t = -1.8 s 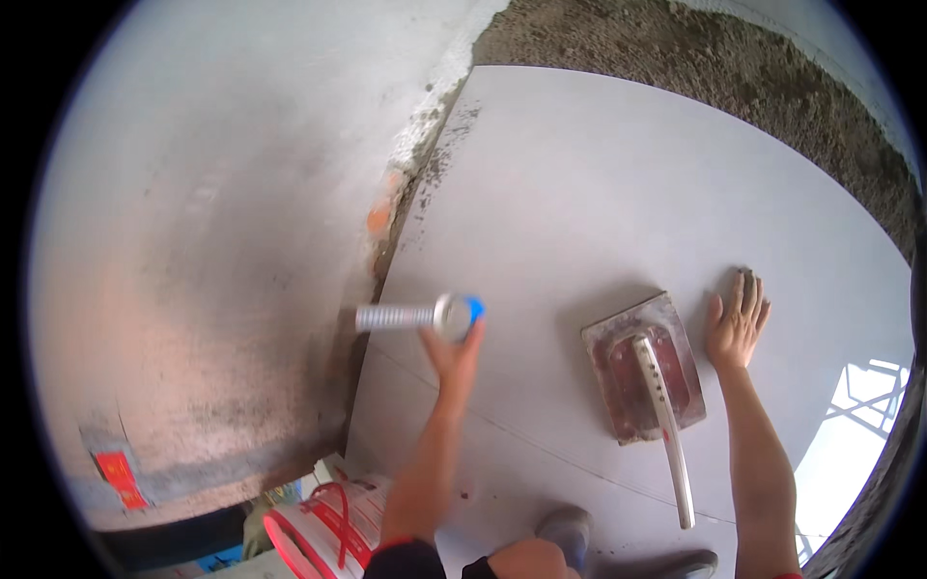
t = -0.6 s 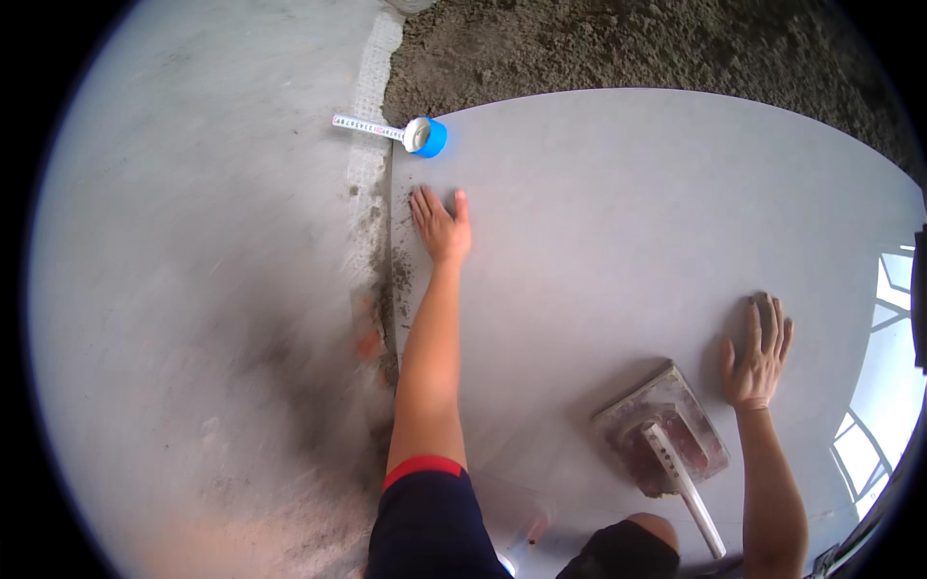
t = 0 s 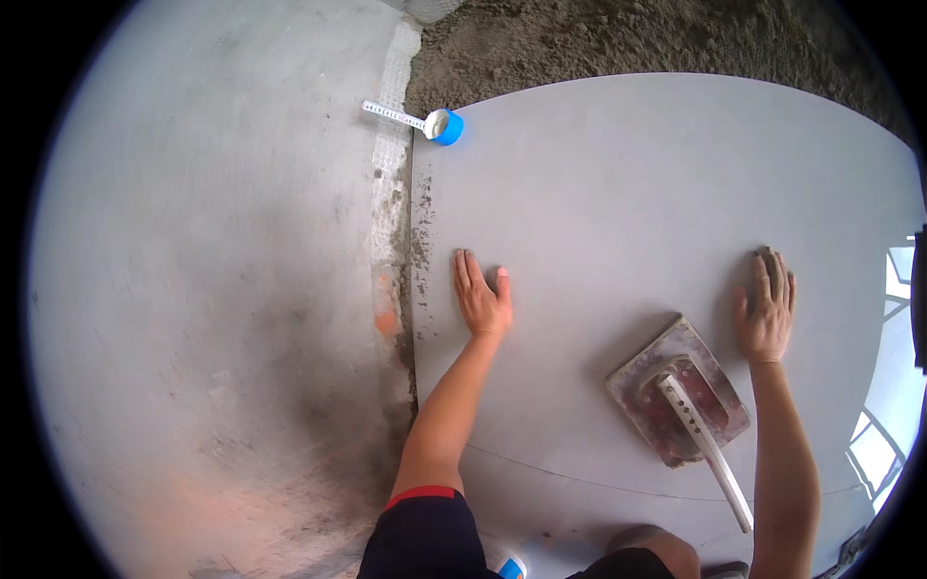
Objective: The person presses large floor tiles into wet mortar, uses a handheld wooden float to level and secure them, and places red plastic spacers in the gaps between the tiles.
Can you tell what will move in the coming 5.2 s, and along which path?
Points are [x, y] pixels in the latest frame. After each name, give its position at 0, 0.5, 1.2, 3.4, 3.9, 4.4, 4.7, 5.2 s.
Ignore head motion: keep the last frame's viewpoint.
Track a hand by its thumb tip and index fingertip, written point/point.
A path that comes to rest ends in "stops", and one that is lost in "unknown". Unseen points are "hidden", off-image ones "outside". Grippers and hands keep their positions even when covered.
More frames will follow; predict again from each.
height gauge with blue base and white ruler: [439, 126] [439, 126] [736, 82] hidden [486, 253] [494, 516] [485, 524] [485, 524]
red rectangular float with long handle: [678, 394] [678, 394] [678, 394] [678, 394] [680, 395] [681, 396] [757, 368] [792, 307]
left hand: [504, 271]/[466, 253] [496, 178]/[459, 152] [761, 161]/[745, 108] unknown
right hand: [749, 290]/[762, 256] [740, 295]/[760, 261] [728, 292]/[747, 259] [887, 326]/[901, 325] [886, 314]/[904, 312] [731, 455]/[726, 461] [821, 460]/[802, 458] [825, 349]/[814, 380]

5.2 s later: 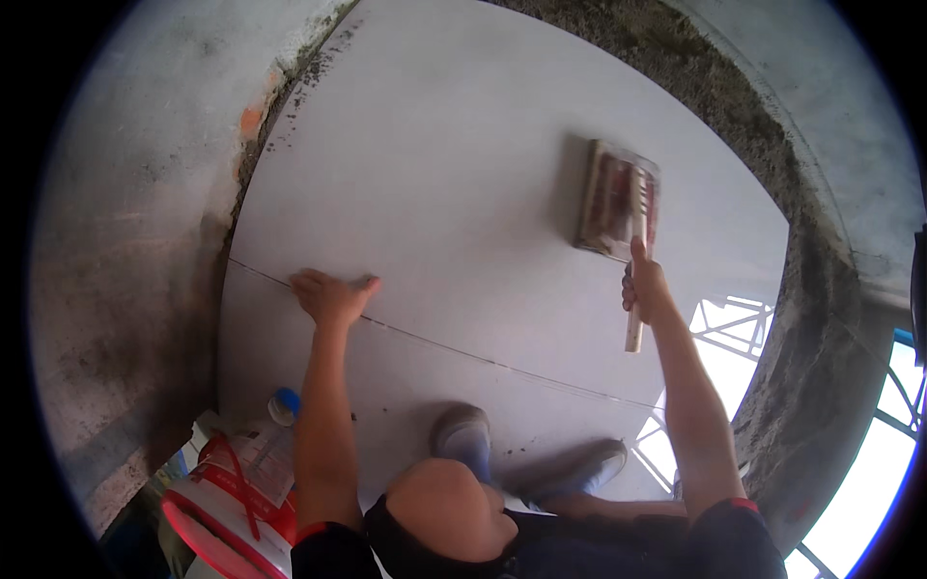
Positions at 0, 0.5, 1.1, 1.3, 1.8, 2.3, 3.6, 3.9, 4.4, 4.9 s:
red rectangular float with long handle: [621, 203] [660, 185] [560, 270] [546, 264] [558, 293] [563, 293] [541, 261] [608, 234] [593, 304] [700, 280]
left hand: [374, 278]/[304, 268] [375, 277]/[303, 267] [393, 284]/[327, 254] [473, 344]/[414, 285] [484, 356]/[423, 294] unknown
right hand: [650, 236]/[639, 265] [648, 281]/[643, 298] [612, 317]/[617, 334] [602, 310]/[608, 325] [605, 331]/[616, 357] [633, 335]/[638, 349] [584, 296]/[601, 315] [691, 275]/[694, 304] [626, 345]/[626, 367] [751, 344]/[725, 374]

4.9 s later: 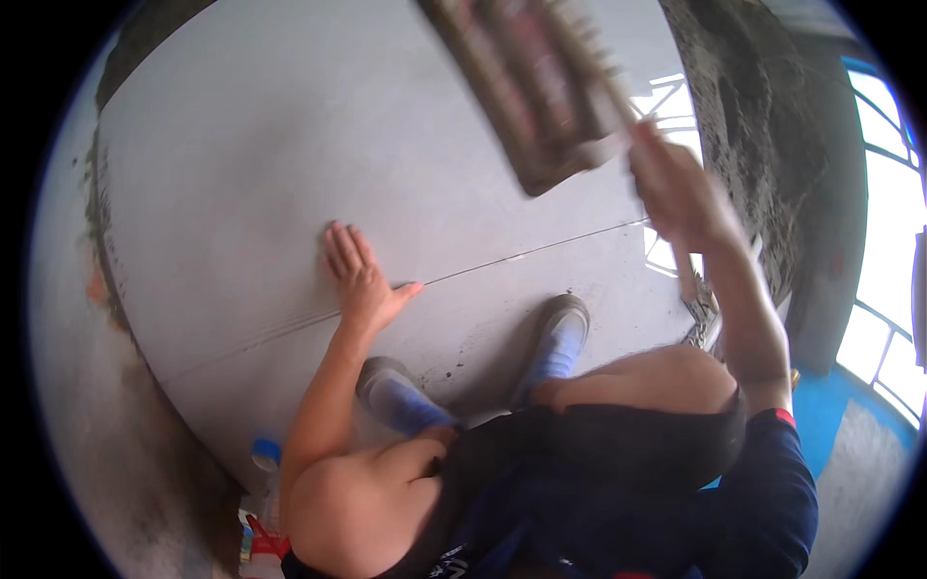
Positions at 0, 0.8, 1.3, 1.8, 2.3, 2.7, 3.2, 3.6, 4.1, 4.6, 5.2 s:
red rectangular float with long handle: [529, 80] [558, 134] [654, 166] [621, 125] [612, 130] [612, 130] [612, 130] [612, 130] [603, 149] [594, 168] [628, 30]
left hand: [414, 285]/[350, 228] [404, 289]/[346, 228] [384, 289]/[330, 227] [372, 289]/[321, 226] [369, 300]/[319, 236] [376, 301]/[323, 237] [377, 298]/[324, 233] [382, 297]/[326, 235] [397, 291]/[338, 229] [392, 293]/[340, 229] [382, 290]/[343, 222]
right hand: [645, 122]/[636, 180] [621, 160]/[599, 201] [674, 191]/[656, 222] [643, 155]/[626, 182] [702, 219]/[698, 211] [710, 210]/[703, 210] [695, 210]/[688, 221] [670, 181]/[644, 206] [750, 79]/[735, 106] [644, 201]/[640, 236] [683, 122]/[658, 148]

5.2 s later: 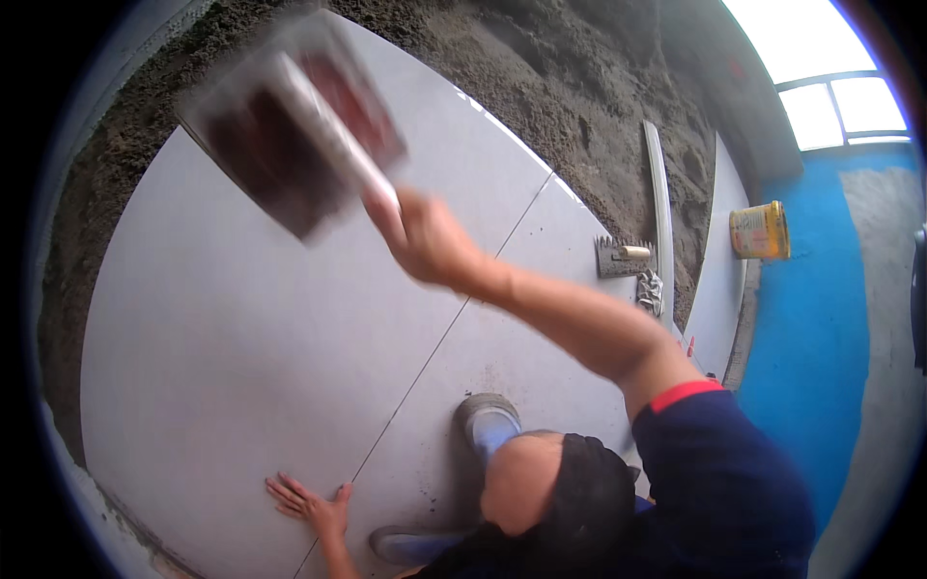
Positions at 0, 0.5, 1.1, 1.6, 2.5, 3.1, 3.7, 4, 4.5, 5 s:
red rectangular float with long handle: [294, 127] [340, 287] [317, 401] [314, 378] [152, 372] [188, 494] [227, 455] [244, 397] stops
left hand: [343, 489]/[276, 476] [289, 514]/[259, 526] [329, 521]/[287, 546] [323, 520]/[284, 543] [300, 557]/outside [303, 558]/outside [295, 571]/outside outside outside outside
right hand: [371, 208]/[394, 237] [379, 316]/[420, 335] [340, 439]/[374, 425] [336, 425]/[360, 400] [251, 459]/[240, 442] [209, 555]/[236, 545] [237, 498]/[262, 489] [251, 448]/[283, 440] stops

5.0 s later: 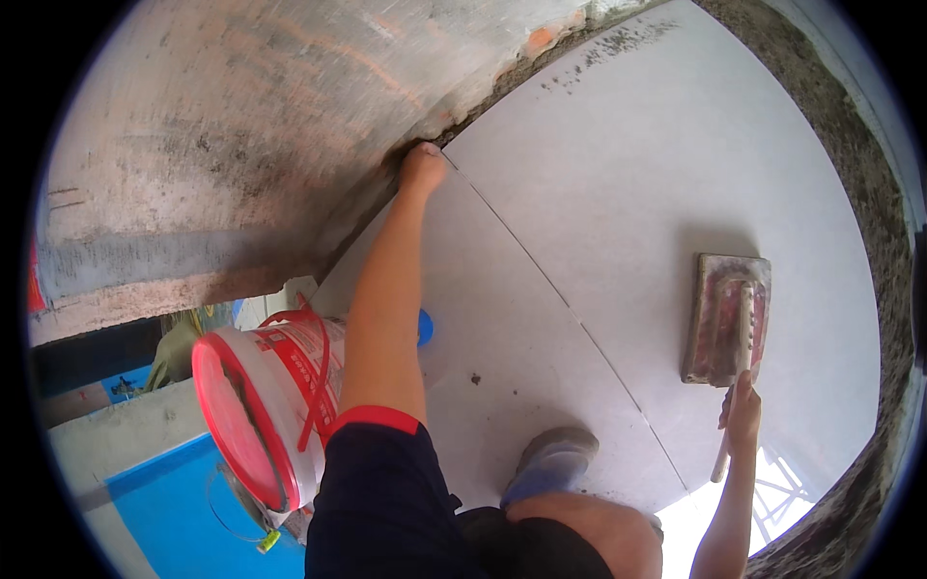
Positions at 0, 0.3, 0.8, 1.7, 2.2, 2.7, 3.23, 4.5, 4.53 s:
red rectangular float with long handle: [729, 321] [729, 320] [729, 321] [766, 320] [786, 320] [754, 299] [720, 278] [794, 354] [811, 371]
left hand: [430, 159]/[438, 153] [426, 159]/[435, 151] [429, 163]/[435, 152] [436, 161]/[429, 159] [427, 158]/[422, 149] [409, 154]/[408, 151] [527, 192]/[519, 159] [633, 352]/[636, 295] [633, 352]/[637, 295]
right hand: [749, 370]/[732, 399] [748, 370]/[730, 398] [748, 368]/[726, 397] [785, 482]/[765, 483] [792, 376]/[763, 397] [834, 513]/[817, 510] [715, 304]/[697, 330] [795, 400]/[756, 410] [807, 415]/[770, 425]

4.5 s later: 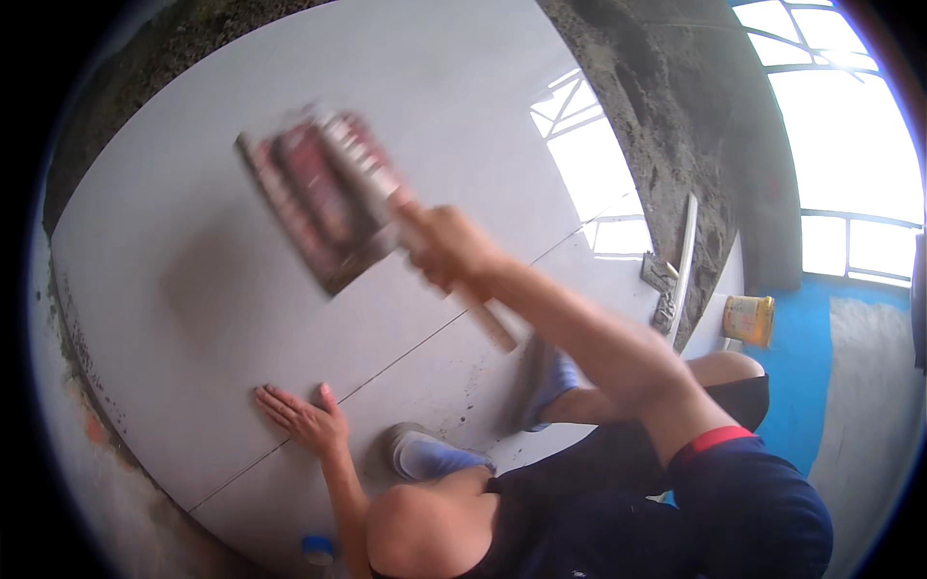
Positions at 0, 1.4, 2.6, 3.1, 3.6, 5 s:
red rectangular float with long handle: [323, 197] [309, 243] [309, 243] [309, 243] [309, 243] [249, 262]
left hand: [319, 386]/[263, 390] [362, 421]/[313, 428] [377, 277]/[345, 250] [432, 285]/[399, 240] [409, 285]/[373, 240] [241, 308]/[196, 305]
right hand: [389, 190]/[397, 243] [670, 222]/[665, 218] [628, 199]/[620, 195] [628, 199]/[621, 195] [626, 194]/[618, 189] [644, 220]/[638, 220]

